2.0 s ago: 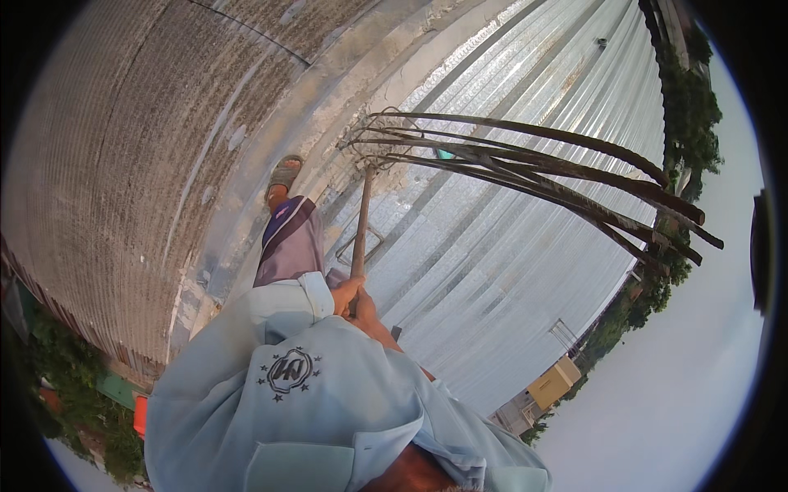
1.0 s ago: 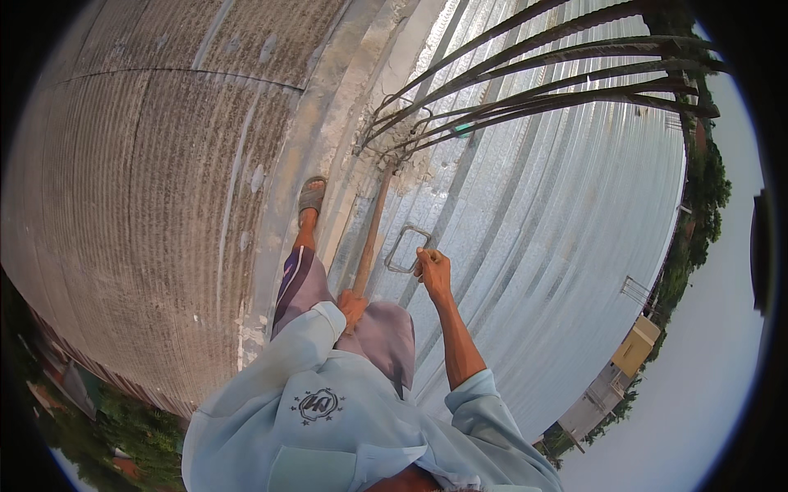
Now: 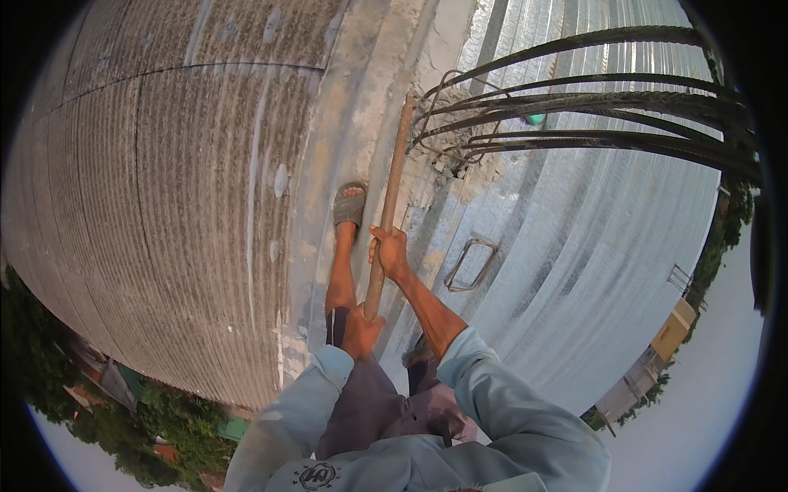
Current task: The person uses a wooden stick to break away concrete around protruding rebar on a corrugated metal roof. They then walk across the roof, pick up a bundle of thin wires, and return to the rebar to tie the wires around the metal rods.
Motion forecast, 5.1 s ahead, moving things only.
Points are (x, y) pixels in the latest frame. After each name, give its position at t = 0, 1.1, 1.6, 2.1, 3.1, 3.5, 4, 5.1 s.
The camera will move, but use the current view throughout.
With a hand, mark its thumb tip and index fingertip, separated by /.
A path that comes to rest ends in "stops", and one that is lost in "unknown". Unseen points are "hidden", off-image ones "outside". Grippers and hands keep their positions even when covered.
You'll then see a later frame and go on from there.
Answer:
long rusty brown rod tool: (390, 207) (385, 205) (388, 200) (401, 196) (417, 182) (403, 193) (383, 210) (448, 228)
left hand: (381, 319)/(374, 317) (361, 303)/(359, 321) (378, 315)/(371, 318) (399, 313)/(387, 324) (433, 295)/(425, 305) (402, 299)/(396, 304) (404, 318)/(399, 320) (422, 328)/(419, 327)
right hand: (372, 227)/(373, 234) (375, 200)/(373, 207) (366, 235)/(361, 251) (397, 232)/(377, 262) (415, 210)/(399, 240) (378, 228)/(377, 249) (376, 292)/(380, 295) (420, 294)/(422, 294)

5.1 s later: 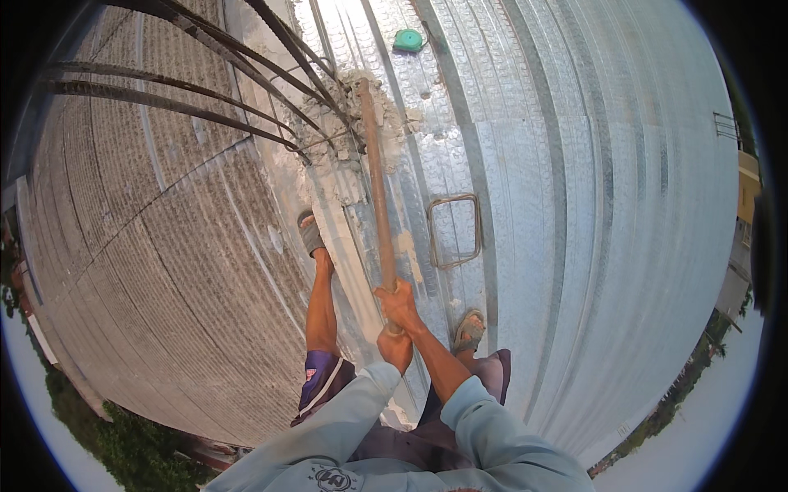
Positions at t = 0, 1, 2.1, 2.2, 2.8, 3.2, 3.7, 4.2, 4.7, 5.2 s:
long rusty brown rod tool: (380, 207) (380, 198) (382, 176) (379, 170) (366, 141) (358, 105) (366, 127) (380, 138) (381, 167) (415, 188)
left hand: (408, 324)/(407, 324) (424, 313)/(425, 315) (385, 250)/(425, 274) (382, 247)/(420, 276) (364, 219)/(404, 254) (342, 169)/(386, 202) (391, 188)/(433, 214) (386, 206)/(401, 244) (180, 320)/(188, 320) (248, 289)/(259, 293)
right hand: (374, 289)/(382, 288) (379, 267)/(387, 269) (398, 242)/(385, 275) (398, 235)/(382, 272) (382, 210)/(376, 253) (366, 162)/(348, 196) (393, 183)/(392, 216) (403, 193)/(407, 208) (403, 241)/(409, 243) (412, 281)/(415, 282)

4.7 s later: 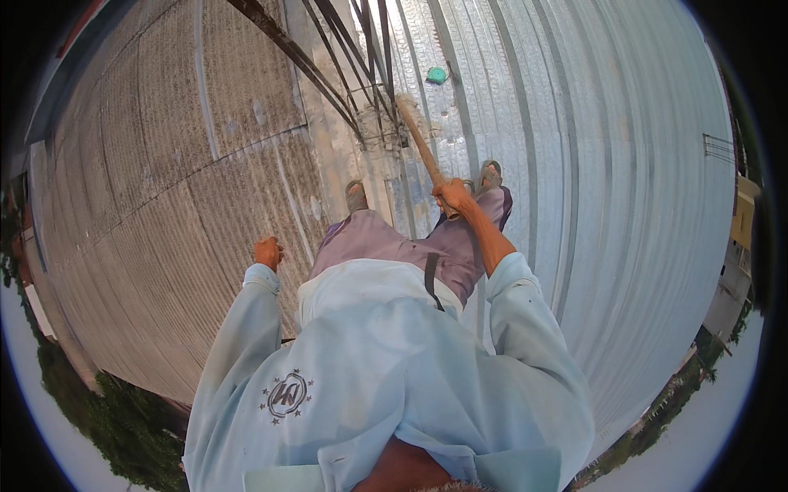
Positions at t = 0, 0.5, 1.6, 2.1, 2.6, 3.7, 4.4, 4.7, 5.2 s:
long rusty brown rod tool: (426, 155) (443, 165) (398, 221) (393, 210) (399, 209) (465, 171) (467, 146) (465, 142) (462, 136)
left hand: (278, 234)/(281, 237) (352, 205)/(354, 211) (306, 58)/(304, 50) (304, 58)/(308, 55) (303, 60)/(303, 58) (379, 151)/(376, 155) (428, 143)/(417, 144) (406, 148)/(401, 149) (375, 149)/(373, 152)
right hand: (433, 192)/(436, 194) (438, 206)/(439, 208) (408, 279)/(411, 281) (398, 260)/(399, 264) (403, 265)/(404, 269) (470, 236)/(472, 237) (495, 203)/(495, 192) (498, 202)/(501, 195) (502, 196)/(504, 190)

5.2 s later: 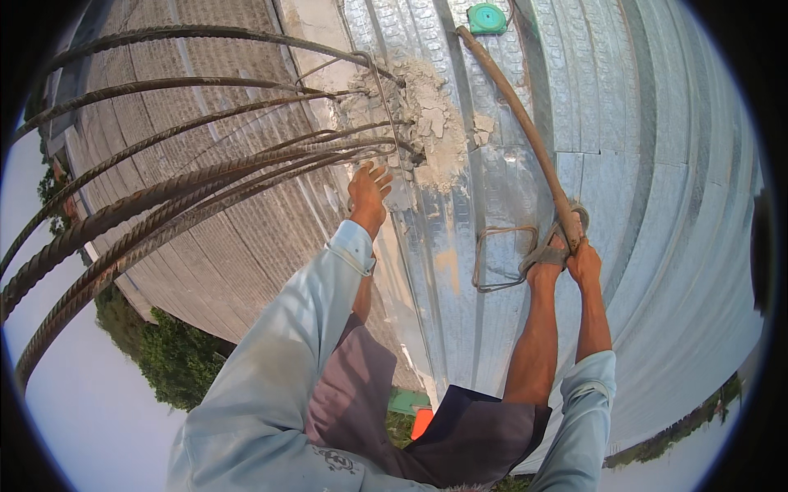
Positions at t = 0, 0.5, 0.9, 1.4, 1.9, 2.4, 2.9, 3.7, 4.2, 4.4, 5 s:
left hand: (364, 168)/(368, 165) (272, 135)/(289, 127) (283, 96)/(297, 89) (293, 90)/(305, 86) (302, 121)/(310, 115) (302, 141)/(316, 131) (302, 141)/(322, 141) (311, 135)/(318, 135) (308, 150)/(320, 145) (306, 151)/(320, 145) (372, 155)/(383, 137)
right hand: (576, 259)/(583, 247) (563, 197)/(569, 195) (387, 52)/(389, 67) (360, 52)/(369, 73) (382, 81)/(395, 81) (385, 119)/(395, 129) (384, 107)/(396, 125) (382, 104)/(392, 122) (390, 119)/(393, 118) (392, 123)/(392, 118) (400, 120)/(402, 121)

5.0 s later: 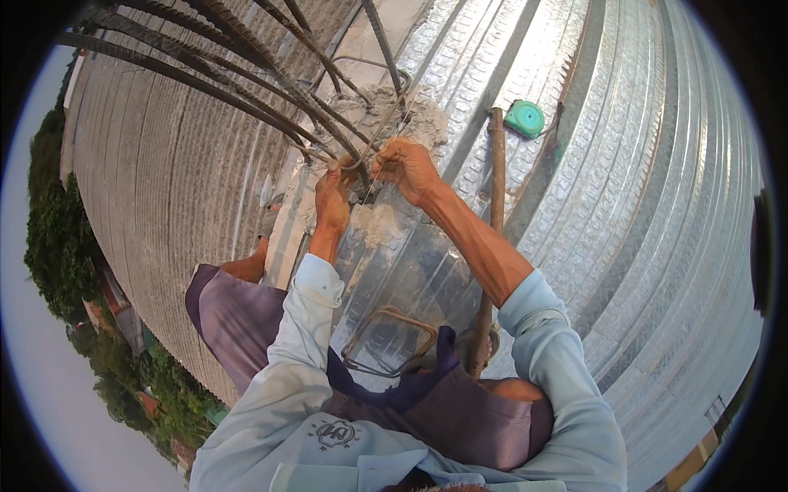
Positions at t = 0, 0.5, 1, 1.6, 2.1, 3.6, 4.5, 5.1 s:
left hand: (330, 161)/(352, 155) (341, 161)/(365, 157) (342, 163)/(365, 158) (351, 164)/(366, 158) (351, 162)/(366, 157) (335, 132)/(357, 144) (280, 131)/(314, 134) (287, 123)/(315, 133)
right hand: (380, 147)/(381, 149) (363, 149)/(361, 163) (367, 140)/(369, 164) (370, 134)/(371, 160) (372, 133)/(373, 158) (404, 65)/(411, 73) (413, 63)/(411, 81) (415, 62)/(412, 80)

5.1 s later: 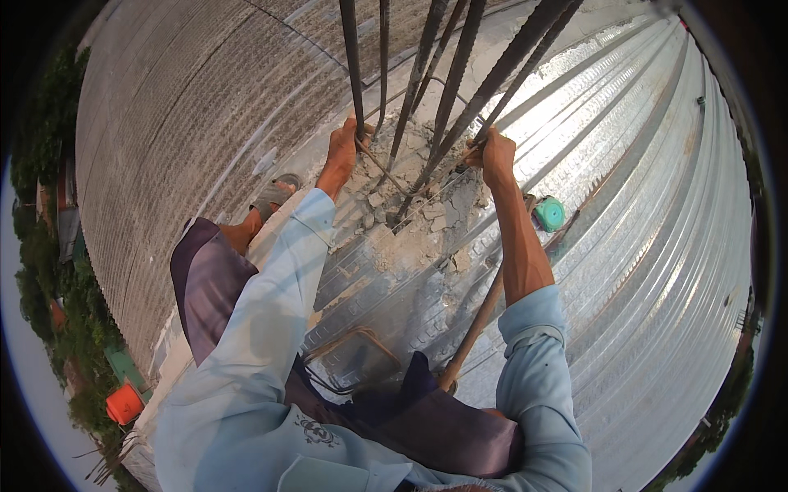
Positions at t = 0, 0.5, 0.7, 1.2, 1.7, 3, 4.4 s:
long rusty brown rod tool: (492, 295) (492, 295) (492, 295) (490, 305) (483, 311) (494, 271) (398, 237)
left hand: (351, 114)/(368, 136) (355, 109)/(366, 130) (341, 112)/(364, 132) (344, 122)/(361, 131) (359, 178)/(357, 197) (342, 122)/(361, 136) (344, 118)/(368, 137)
right hand: (490, 124)/(476, 136) (488, 124)/(474, 138) (500, 156)/(495, 159) (468, 332)/(478, 323) (479, 359)/(486, 350) (503, 302)/(503, 312) (401, 288)/(418, 263)

